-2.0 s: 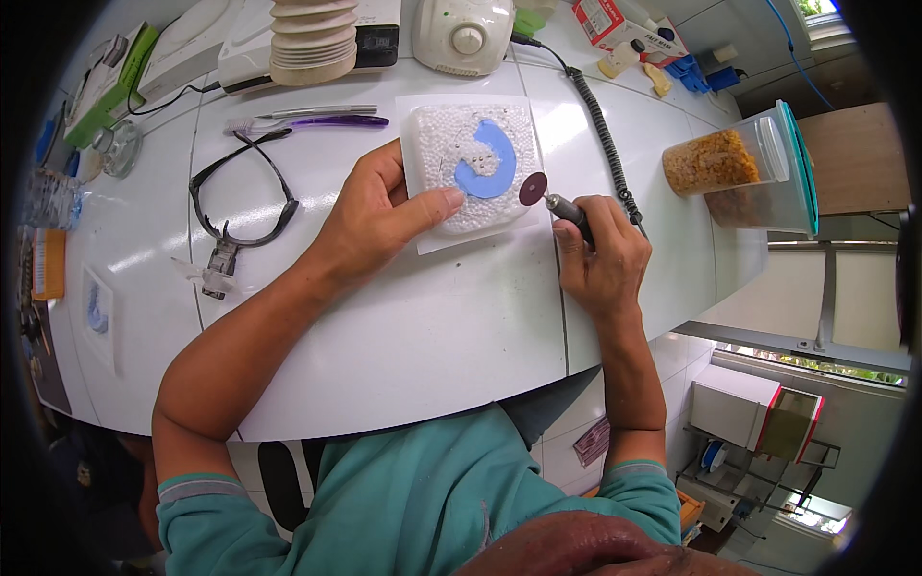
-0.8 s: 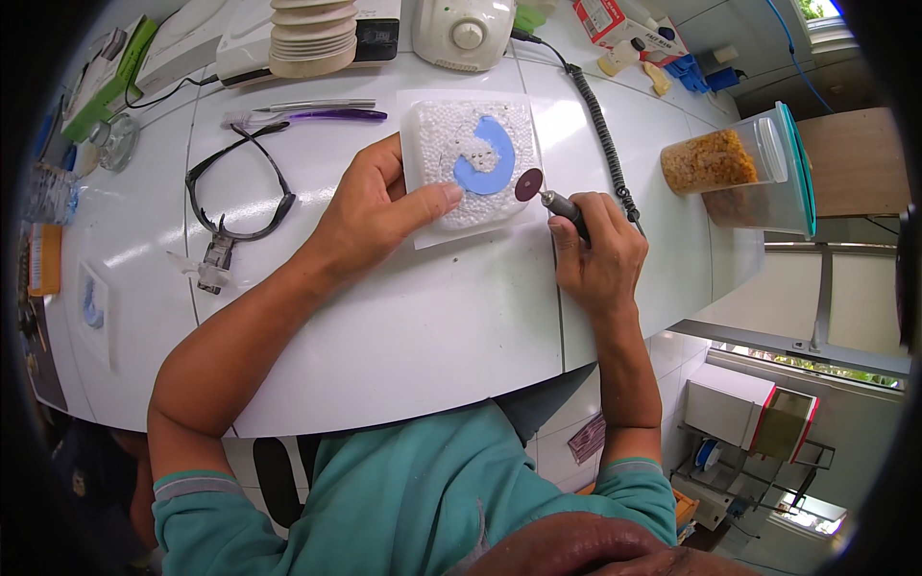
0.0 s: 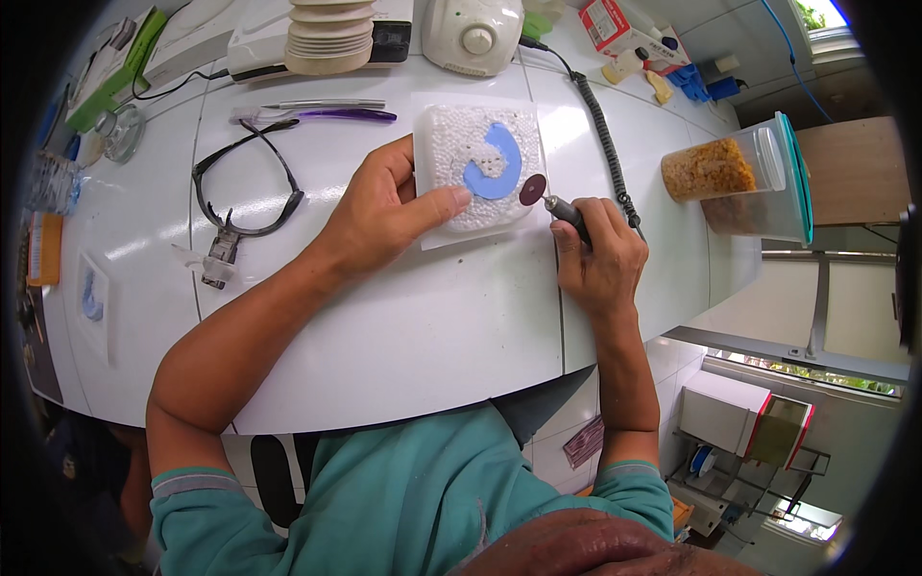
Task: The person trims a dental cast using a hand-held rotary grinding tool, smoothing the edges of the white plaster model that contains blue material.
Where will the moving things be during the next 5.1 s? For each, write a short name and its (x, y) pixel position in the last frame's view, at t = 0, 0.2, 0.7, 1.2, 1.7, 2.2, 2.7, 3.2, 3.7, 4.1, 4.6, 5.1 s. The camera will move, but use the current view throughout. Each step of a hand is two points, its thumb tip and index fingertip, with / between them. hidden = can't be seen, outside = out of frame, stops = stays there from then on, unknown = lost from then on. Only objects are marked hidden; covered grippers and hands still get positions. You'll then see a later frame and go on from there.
corded rotary grinding tool with disc: (576, 219) (576, 217) (595, 219) (574, 217) stops
left hand: (463, 200)/(476, 154) (466, 202)/(477, 155) (467, 199)/(475, 157) (473, 199)/(478, 168) (472, 198)/(478, 167) (480, 200)/(477, 160) stops

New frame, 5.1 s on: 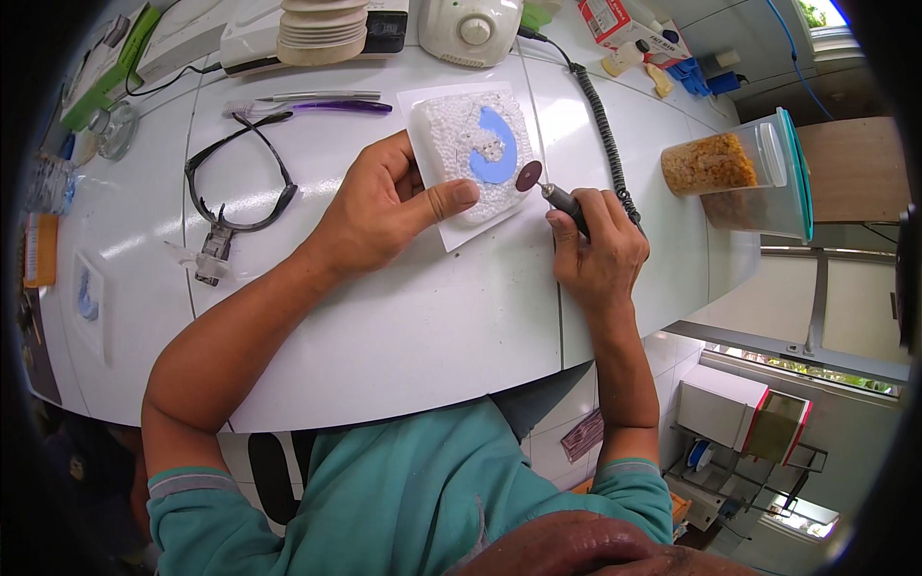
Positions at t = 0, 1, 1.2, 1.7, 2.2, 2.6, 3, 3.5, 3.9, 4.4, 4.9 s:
square white dental cast with blue arch: (471, 157) (471, 152) (480, 132) (474, 133) (469, 149) (473, 150) (475, 154) (474, 152) (465, 125) (497, 186) (480, 185)
corded rotary grinding tool with disc: (573, 209) (611, 207) (663, 189) (610, 160) (596, 162) (600, 159) (596, 161) (591, 156) (587, 162) (624, 181) (599, 222)
left hand: (480, 191)/(479, 151) (472, 184)/(470, 134) (464, 164)/(454, 106) (464, 179)/(463, 117) (467, 201)/(481, 147) (473, 198)/(488, 150) (475, 203)/(490, 148) (475, 192)/(489, 146) (439, 119)/(473, 117) (478, 175)/(464, 147) (475, 166)/(454, 141)
right hand: (544, 206)/(572, 209) (582, 196)/(600, 197) (616, 162)/(630, 167) (556, 159)/(552, 144) (548, 160)/(540, 153) (560, 152)/(552, 152) (559, 153)/(548, 151) (558, 142)/(541, 144) (550, 146)/(531, 130) (570, 172)/(566, 159) (577, 220)/(591, 216)

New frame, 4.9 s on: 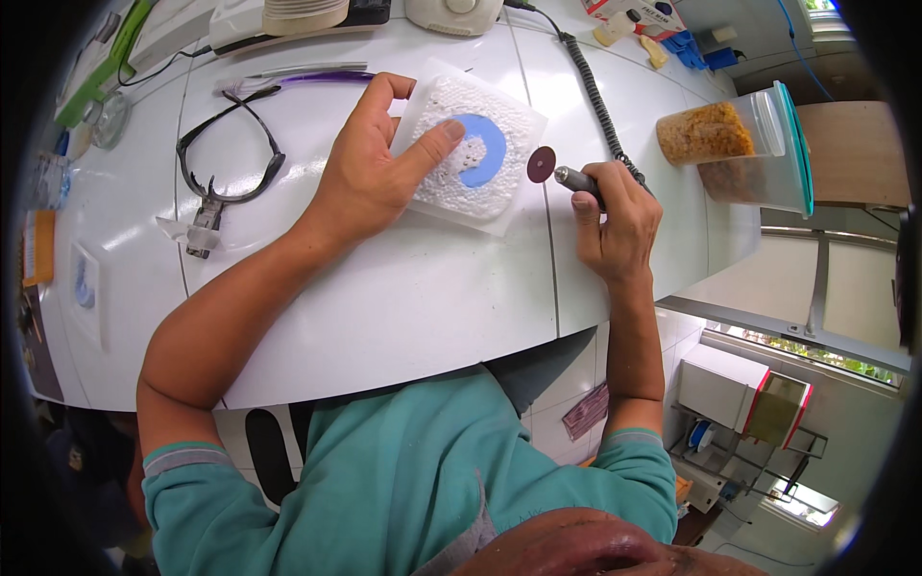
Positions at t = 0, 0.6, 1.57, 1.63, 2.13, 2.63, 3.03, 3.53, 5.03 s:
square white dental cast with blue arch: (468, 148) (467, 146) (468, 146) (469, 147) (470, 146) (469, 145) (470, 147) (471, 140) (455, 124)
right hand: (569, 183)/(584, 181) (554, 183)/(578, 187) (554, 180)/(579, 184) (555, 181)/(580, 183) (552, 182)/(580, 181) (550, 180)/(582, 182) (552, 180)/(582, 180) (561, 179)/(589, 178) (564, 181)/(585, 182)

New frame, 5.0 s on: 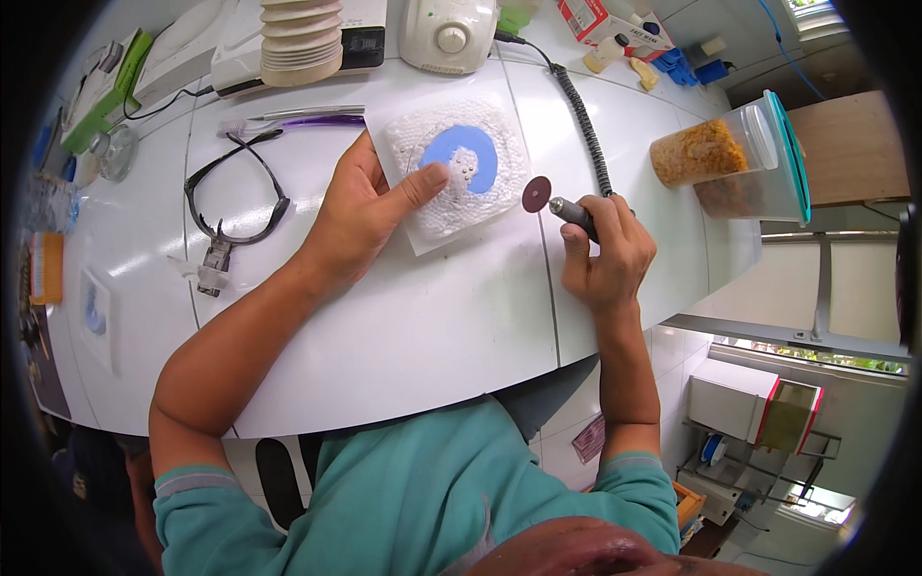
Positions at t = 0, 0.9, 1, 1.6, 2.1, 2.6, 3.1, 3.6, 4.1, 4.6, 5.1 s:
square white dental cast with blue arch: (451, 164) (453, 141) (458, 144) (471, 172) (475, 185) stops
corded rotary grinding tool with disc: (583, 217) (591, 157) (607, 161) (624, 191) (598, 207) stops
left hand: (448, 171)/(443, 131) (426, 177)/(442, 133) (431, 180)/(447, 134) (449, 167)/(453, 138) (464, 186)/(466, 151) (470, 190)/(468, 153) (466, 191)/(468, 153) (465, 191)/(467, 154) (468, 189)/(467, 155) (458, 174)/(463, 153) (459, 174)/(464, 153)
right hand: (559, 214)/(580, 213) (536, 141)/(539, 137) (548, 139)/(542, 136) (569, 183)/(613, 189) (547, 217)/(604, 214) (542, 222)/(599, 216) (539, 225)/(599, 217) (539, 228)/(596, 219) (537, 228)/(597, 218) (545, 219)/(607, 219) unknown

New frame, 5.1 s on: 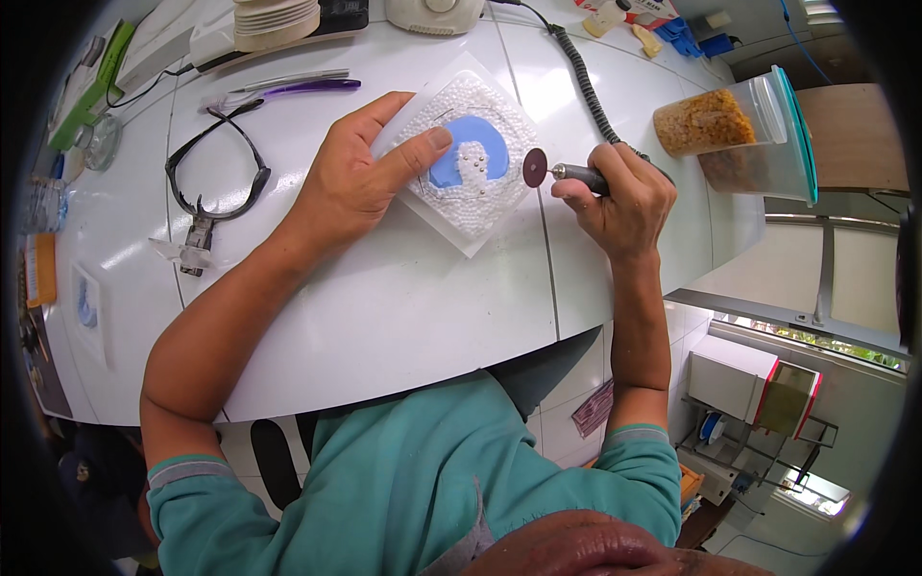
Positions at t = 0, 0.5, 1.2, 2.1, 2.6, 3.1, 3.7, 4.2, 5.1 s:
square white dental cast with blue arch: (464, 154) (462, 146) (459, 134) (454, 130) (452, 128) (452, 126) (462, 124) (453, 142) (447, 137)
corded rotary grinding tool with disc: (594, 176) (589, 177) (590, 169) (579, 159) (576, 159) (597, 156) (607, 161) (615, 174) (601, 168)

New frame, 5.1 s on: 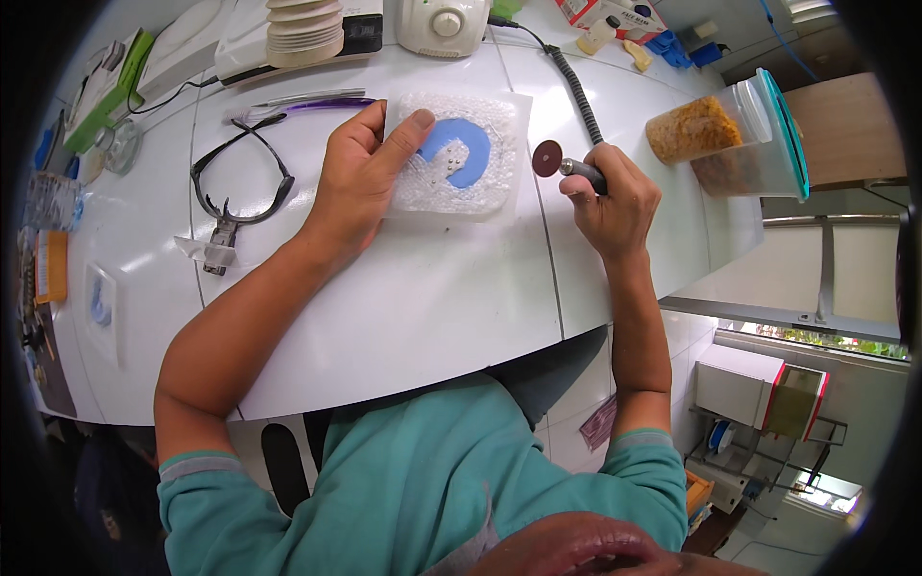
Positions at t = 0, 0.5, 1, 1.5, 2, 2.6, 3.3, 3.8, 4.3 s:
square white dental cast with blue arch: (454, 153) (463, 158) (462, 158) (461, 155) (461, 146) (462, 140) (461, 129) (463, 148) (468, 159)
corded rotary grinding tool with disc: (594, 176) (607, 79) (595, 83) (596, 22) (560, 99) (540, 98) (561, 96) stops
left hand: (424, 115)/(435, 117) (425, 118)/(441, 110) (430, 122)/(444, 117) (433, 123)/(448, 118) (445, 147)/(444, 115) (449, 169)/(441, 110) (432, 144)/(428, 105) (457, 162)/(460, 141) (459, 168)/(462, 152)
right hand: (539, 185)/(592, 178) (590, 76)/(600, 66) (583, 90)/(592, 69) (585, 27)/(595, 28) (550, 109)/(555, 92) (543, 114)/(536, 80) (549, 106)/(515, 95) (530, 129)/(498, 119) (531, 125)/(496, 124)

